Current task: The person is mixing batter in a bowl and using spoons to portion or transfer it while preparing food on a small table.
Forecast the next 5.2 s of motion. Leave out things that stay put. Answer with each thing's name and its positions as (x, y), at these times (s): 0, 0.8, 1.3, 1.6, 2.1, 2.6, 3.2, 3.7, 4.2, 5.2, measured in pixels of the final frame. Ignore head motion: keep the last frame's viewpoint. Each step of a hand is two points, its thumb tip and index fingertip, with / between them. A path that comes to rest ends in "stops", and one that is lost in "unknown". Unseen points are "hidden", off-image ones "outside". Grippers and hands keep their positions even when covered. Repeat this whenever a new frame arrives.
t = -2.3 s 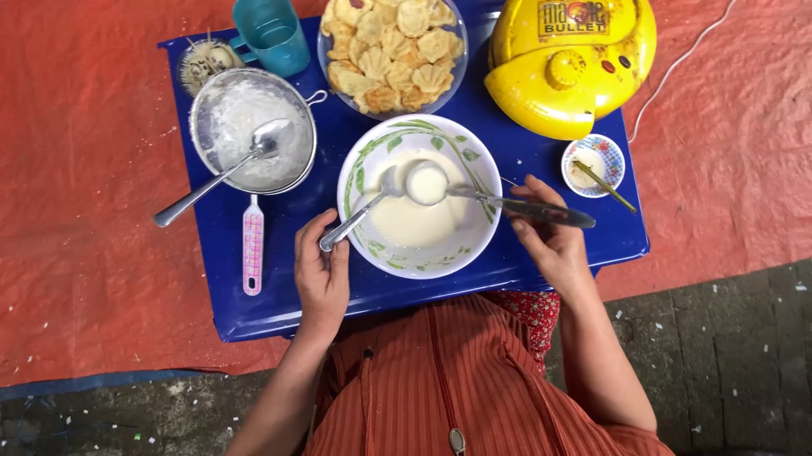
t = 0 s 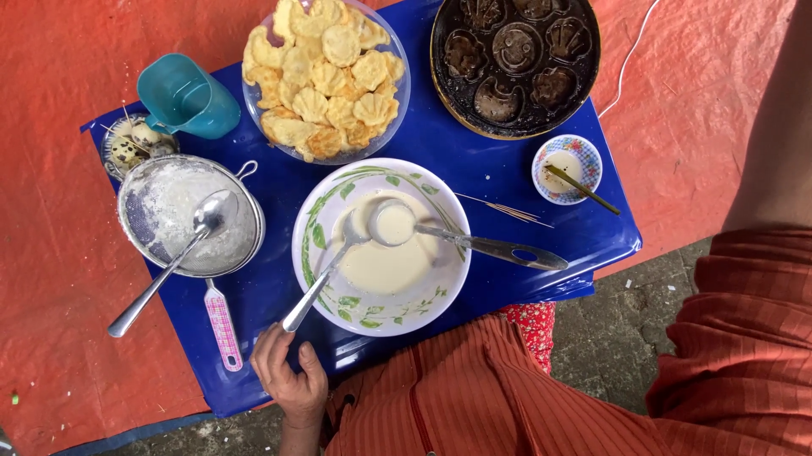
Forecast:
metal ladle with dark handle: (464, 241) (464, 241) (464, 241) (446, 242) (450, 260) (414, 263) (465, 242) (526, 232) (540, 227) hidden
metal batter spoon: (325, 272) (325, 272) (325, 272) (326, 272) (309, 297) (296, 302) (319, 299) (339, 302) (341, 297) (352, 291)
left hand: (303, 348)/(291, 334) (303, 347)/(290, 328) (309, 335)/(276, 312) (300, 325)/(295, 304) (289, 364)/(289, 337) (251, 400)/(258, 367) (285, 370)/(289, 343) (309, 366)/(306, 343) (309, 359)/(306, 339) (311, 379)/(278, 363)

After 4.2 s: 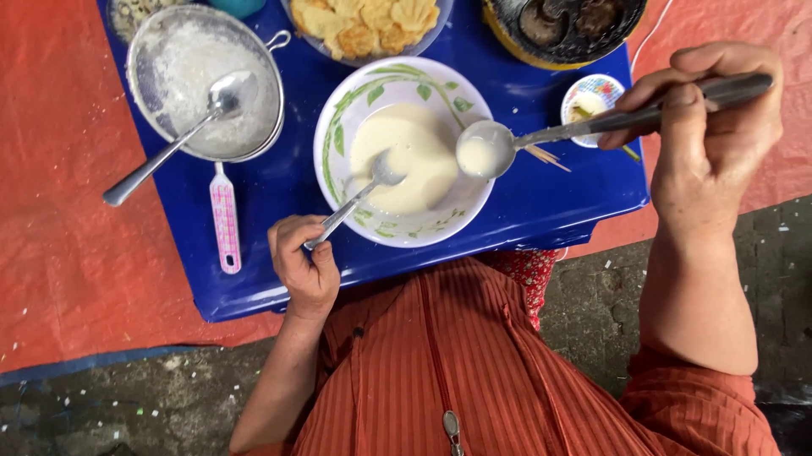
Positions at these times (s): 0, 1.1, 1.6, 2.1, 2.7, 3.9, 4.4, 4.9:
metal ladle with dark handle: (584, 127) hidden hidden hidden hidden (501, 123) (510, 122) (502, 132)
metal batter spoon: (357, 198) (366, 197) (366, 197) (366, 197) (366, 197) (366, 197) (367, 204) (343, 210)
left hand: (323, 245)/(319, 229) (315, 279)/(283, 256) (317, 272)/(290, 251) (320, 270)/(292, 250) (321, 268)/(293, 248) (338, 252)/(298, 221) (338, 231)/(333, 218) (326, 249)/(326, 239)

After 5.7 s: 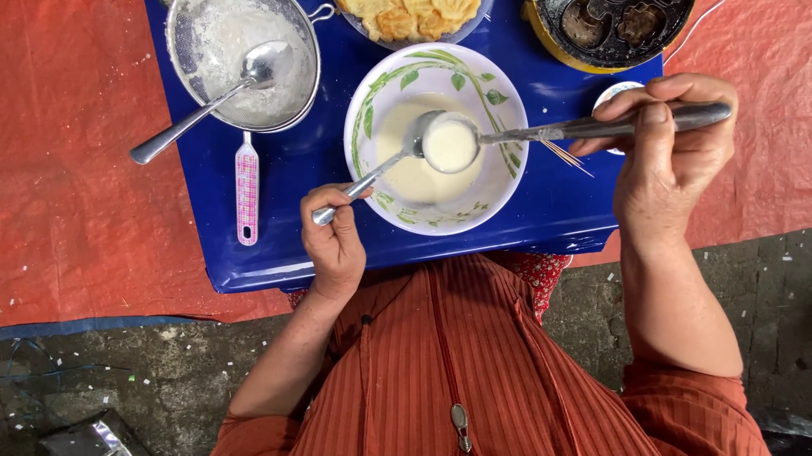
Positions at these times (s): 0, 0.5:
metal ladle with dark handle: (552, 132) (593, 130)
left hand: (341, 207)/(346, 200) (338, 222)/(340, 217)
right hand: (656, 98)/(660, 92) (696, 91)/(696, 87)

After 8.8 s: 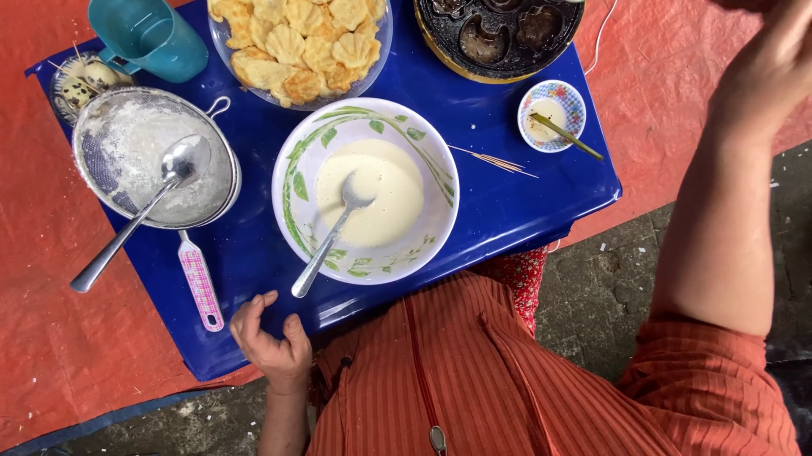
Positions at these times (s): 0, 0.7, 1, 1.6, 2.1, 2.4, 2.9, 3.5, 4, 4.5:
metal ladle with dark handle: hidden (654, 48) (649, 52) (628, 65) (599, 79) (589, 82) (581, 79) (595, 106) (426, 182) (432, 200)
left hand: (290, 317)/(259, 300) (300, 316)/(277, 297) (302, 317)/(278, 298) (302, 315)/(279, 296) (303, 315)/(281, 296) (302, 314)/(280, 296) (303, 313)/(282, 295) (301, 313)/(284, 294) (305, 309)/(288, 288) (307, 307)/(289, 286)
right hand: outside (668, 120)/(668, 122) (659, 139)/(650, 130) (621, 146)/(608, 145) (584, 149)/(579, 152) (578, 156)/(570, 156) (572, 157)/(565, 152) (764, 163)/(721, 138) (468, 231)/(463, 233) (478, 240)/(468, 240)

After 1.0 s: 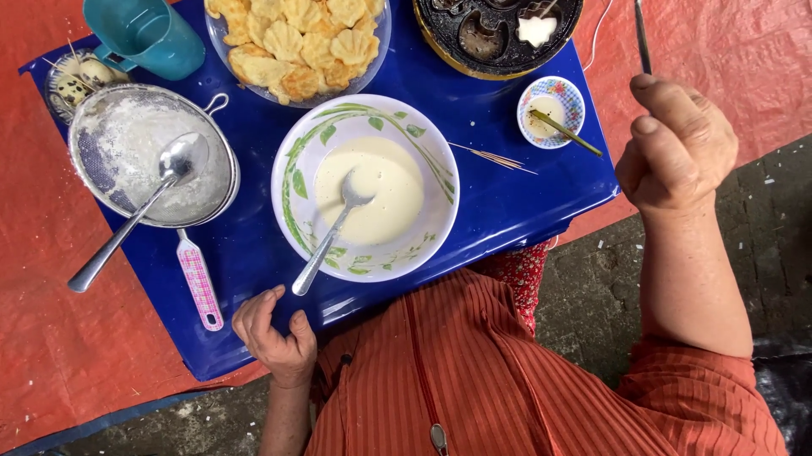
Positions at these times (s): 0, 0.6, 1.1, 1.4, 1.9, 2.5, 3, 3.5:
metal ladle with dark handle: (643, 44) (622, 58) (594, 72) (583, 76) (575, 73) (590, 100) (421, 178) (427, 196)
left hand: (298, 315)/(273, 296) (298, 313)/(274, 295) (298, 313)/(276, 294) (297, 312)/(276, 294) (299, 311)/(277, 293) (296, 311)/(280, 292) (301, 307)/(283, 286) (302, 305)/(285, 284)
right hand: (654, 132)/(645, 123) (616, 140)/(603, 139) (579, 143)/(574, 147) (574, 151)/(565, 150) (567, 152)/(560, 146) (758, 156)/(716, 131) (464, 227)/(459, 229) (473, 236)/(463, 235)

